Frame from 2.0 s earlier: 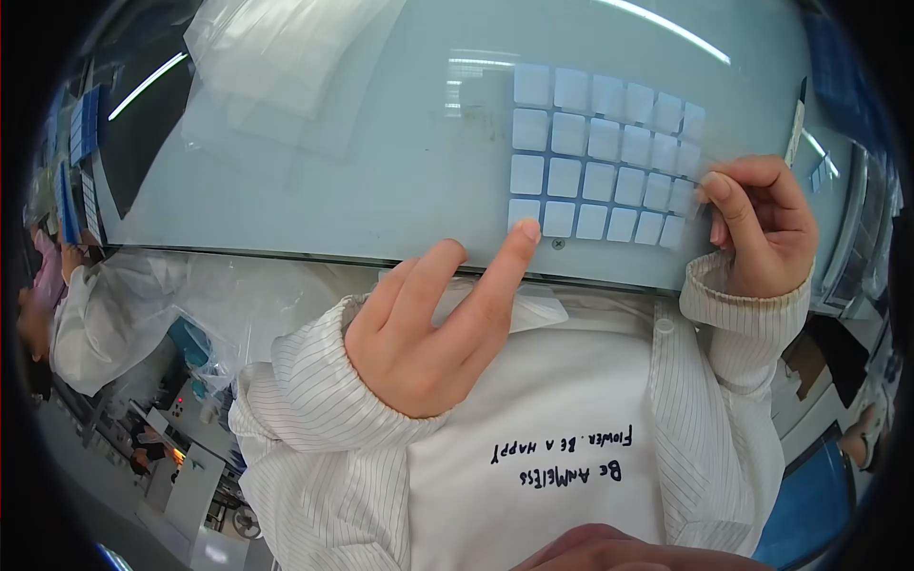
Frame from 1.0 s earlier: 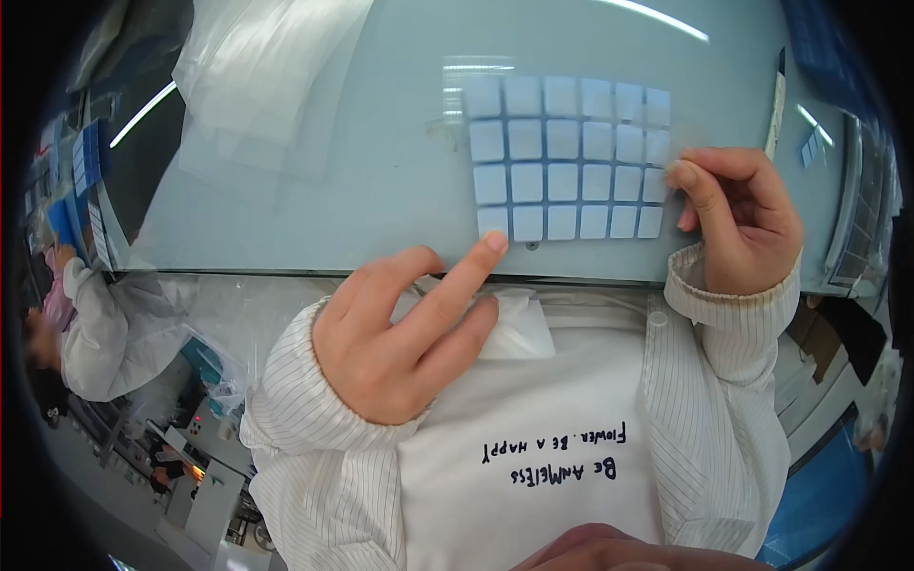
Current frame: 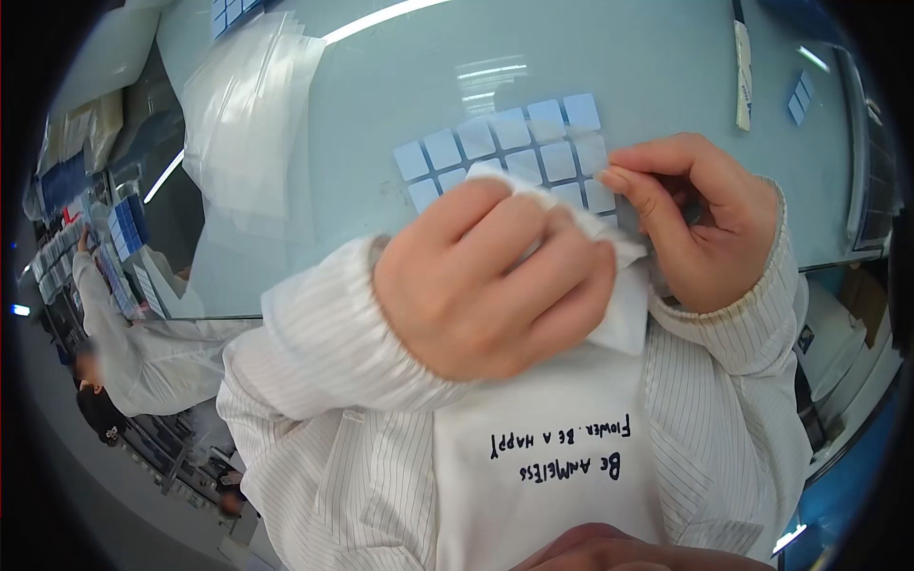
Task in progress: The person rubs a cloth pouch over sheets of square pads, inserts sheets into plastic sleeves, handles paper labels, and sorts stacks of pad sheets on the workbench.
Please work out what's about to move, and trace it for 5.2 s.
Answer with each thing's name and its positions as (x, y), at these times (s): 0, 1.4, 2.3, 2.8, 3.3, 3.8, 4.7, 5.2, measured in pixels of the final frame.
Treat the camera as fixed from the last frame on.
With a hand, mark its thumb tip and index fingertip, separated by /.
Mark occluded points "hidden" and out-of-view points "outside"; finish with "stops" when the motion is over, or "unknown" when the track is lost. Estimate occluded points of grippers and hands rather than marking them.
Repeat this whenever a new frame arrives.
white knotted cloth pouch: (551, 254) (586, 126) (484, 142) (420, 308) (258, 232) stops
clear film with square labels: (518, 173) (509, 179) (509, 179) (509, 179) (509, 179) (514, 177) (502, 278) (480, 296)
left hand: (516, 241)/(596, 250) (532, 112)/(611, 89) (439, 156)/(476, 149) (401, 325)/(424, 310) (485, 319)/(478, 262) (471, 288)/(477, 259) (461, 285)/(476, 261) (456, 316)/(465, 285)
right hand: (628, 170)/(628, 160) (690, 122)/(673, 88) (668, 122)/(674, 75) (618, 136)/(613, 83) (595, 118)/(554, 47) (596, 113)/(560, 41) (492, 393)/(469, 395) (480, 453)/(453, 463)

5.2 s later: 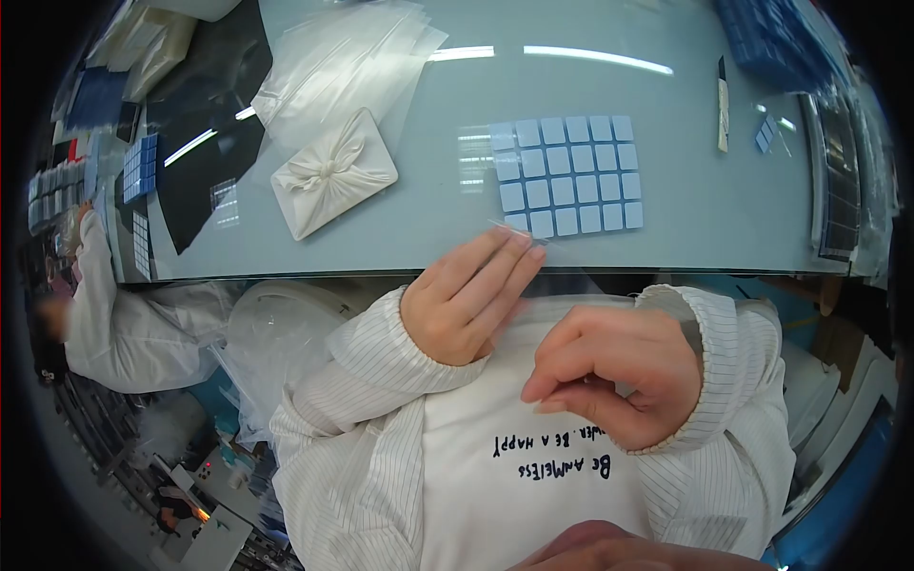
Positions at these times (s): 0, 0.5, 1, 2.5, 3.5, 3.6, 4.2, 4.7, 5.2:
blue square pad sheet: (571, 176) (571, 176) (766, 127) (797, 17) hidden hidden hidden hidden hidden
blue square pad sheet: outside outside outside (560, 167) stops
clear film with square labels: hidden outside outside outside (486, 267) (492, 272) (478, 261) (527, 202) (624, 86)
translucent backing sheet: hidden hidden hidden hidden (478, 270) (483, 276) (464, 288) (477, 251) (352, 70)
left hand: (506, 292)/(532, 249) (497, 296)/(518, 244) outside (540, 235)/(563, 201) (518, 212)/(556, 170) (526, 216)/(559, 183) (489, 238)/(492, 213) (471, 219)/(469, 206) (271, 75)/(253, 77)
right hand: (555, 393)/(541, 391) (577, 209)/(579, 140) (818, 172)/(824, 119) outside (603, 289)/(585, 281) (606, 285)/(589, 278) (642, 186)/(636, 133) (631, 183)/(634, 167) (730, 132)/(732, 126)

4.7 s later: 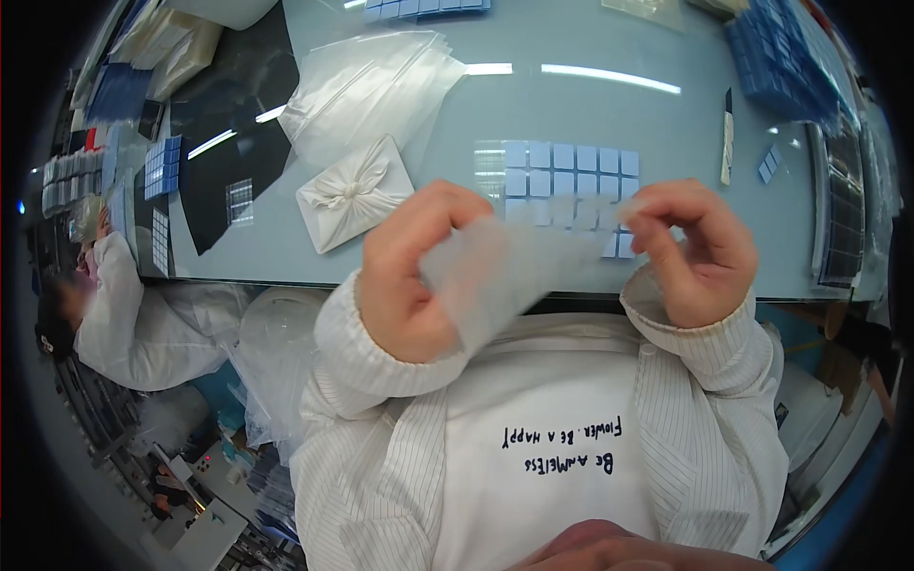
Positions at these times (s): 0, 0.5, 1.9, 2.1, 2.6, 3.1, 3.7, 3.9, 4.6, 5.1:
white knotted cloth pouch: (354, 194) (354, 194) (464, 301) (466, 301) (464, 300) (468, 301) (463, 299) (463, 299) (462, 298) (472, 300)
clear film with square labels: (540, 243) (635, 129) (562, 194) (564, 195) (561, 194) (561, 194) (556, 193) (555, 193) (553, 192) (550, 187)
translucent backing sheet: (493, 278) (379, 93) (356, 118) stops
left hand: (490, 251)/(488, 240) (301, 93)/(283, 92) (466, 311)/(464, 303) (467, 312)/(466, 304) (463, 311)/(463, 304) (466, 312)/(467, 305) (461, 311)/(462, 301) (461, 311)/(462, 301) (459, 309)/(459, 301) (469, 300)/(462, 306)
right hand: (635, 221)/(639, 208) (732, 172)/(734, 166) (652, 184)/(656, 184) stops

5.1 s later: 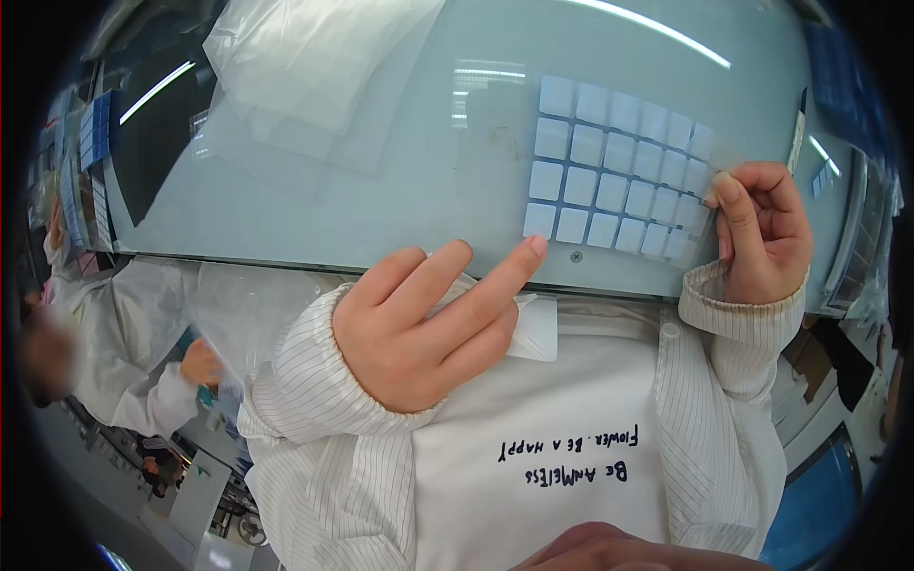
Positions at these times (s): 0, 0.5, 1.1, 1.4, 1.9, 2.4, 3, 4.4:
white knotted cloth pouch: (486, 314) (494, 310) (511, 317) (490, 309) (502, 367) (555, 252) (602, 262) (583, 175)
blue square pad sheet: (617, 170) (624, 178) (644, 193) (633, 176) stops
clear film with square labels: (626, 171) (625, 179) (637, 190) (621, 176) (622, 177) (617, 180) (604, 177) (629, 175)
left hand: (474, 298)/(466, 307) (460, 308)/(479, 308) (481, 322)/(507, 315) (458, 317)/(481, 304) (489, 374)/(521, 358) (558, 265)/(625, 265) (624, 257)/(683, 261) (604, 171)/(660, 170)

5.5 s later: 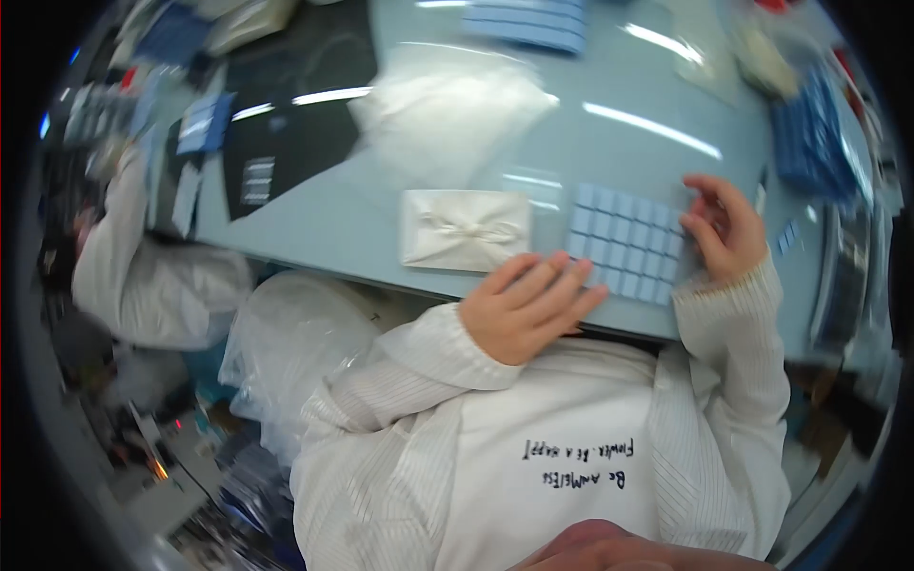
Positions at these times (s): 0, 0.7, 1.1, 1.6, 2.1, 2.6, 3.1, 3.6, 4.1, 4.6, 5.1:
blue square pad sheet: (626, 244) (626, 244) (626, 244) (626, 244) (626, 244) (626, 244) (626, 244) (615, 238) (636, 296) (848, 136) (845, 136)
clear film with square labels: (626, 244) (619, 225) (626, 259) (610, 296) (597, 306) (592, 310) (580, 317) hidden hidden hidden hidden
left hand: (573, 322)/(595, 285) (589, 312)/(594, 288) (588, 307)/(591, 287) (581, 305)/(587, 289) (557, 318)/(580, 288) (550, 312)/(575, 285) (540, 314)/(574, 289) (537, 333)/(580, 292) (521, 298)/(559, 278) (555, 216)/(584, 199) (513, 39)/(529, 5)
right hand: (692, 221)/(687, 181) (634, 265)/(632, 257) (637, 304)/(634, 304) (627, 346)/(631, 347) (616, 374)/(613, 380) (602, 400)/(587, 407) (602, 409)/(591, 414) (665, 224)/(674, 201) (643, 352)/(629, 327) (824, 167)/(850, 142) (811, 220)/(830, 200)

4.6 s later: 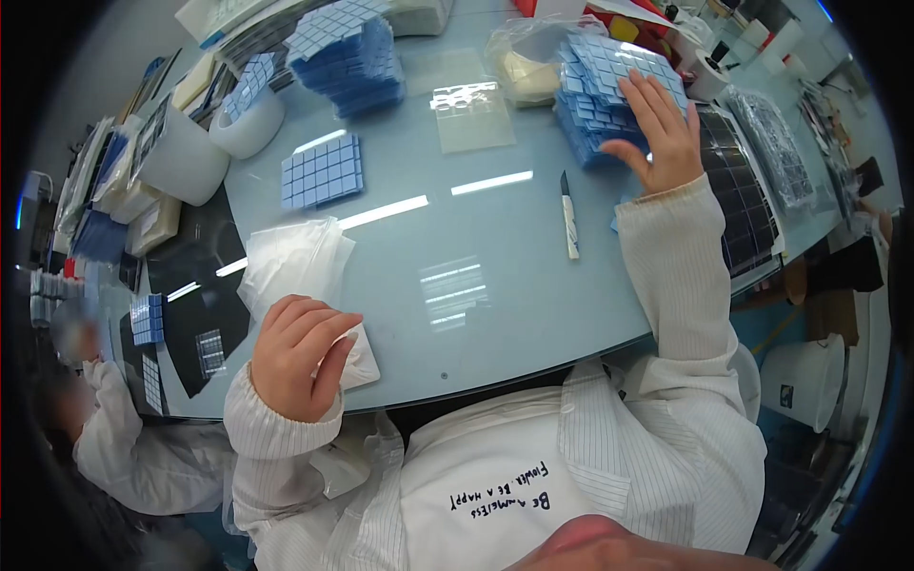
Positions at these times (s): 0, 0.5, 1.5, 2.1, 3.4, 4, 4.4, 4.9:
blue square pad sheet: (321, 171) (320, 172) (453, 294) (463, 306) stops
clear film with square labels: (473, 116) (473, 116) (473, 116) (470, 126) (385, 240) (387, 310) (380, 324) (386, 320)
left hand: (342, 340)/(351, 322) (315, 204)/(314, 171) (456, 357)/(465, 308) (438, 294)/(453, 282) (344, 243)/(372, 214) (367, 260)/(370, 219) (398, 287)/(403, 236) (381, 283)/(401, 256)
right hand: (608, 133)/(621, 85) (565, 210)/(569, 178) (510, 263)/(508, 246) (467, 186)/(458, 145) (438, 259)/(414, 237) (426, 282)/(419, 280) (418, 285)/(416, 285) (413, 293)/(412, 292)

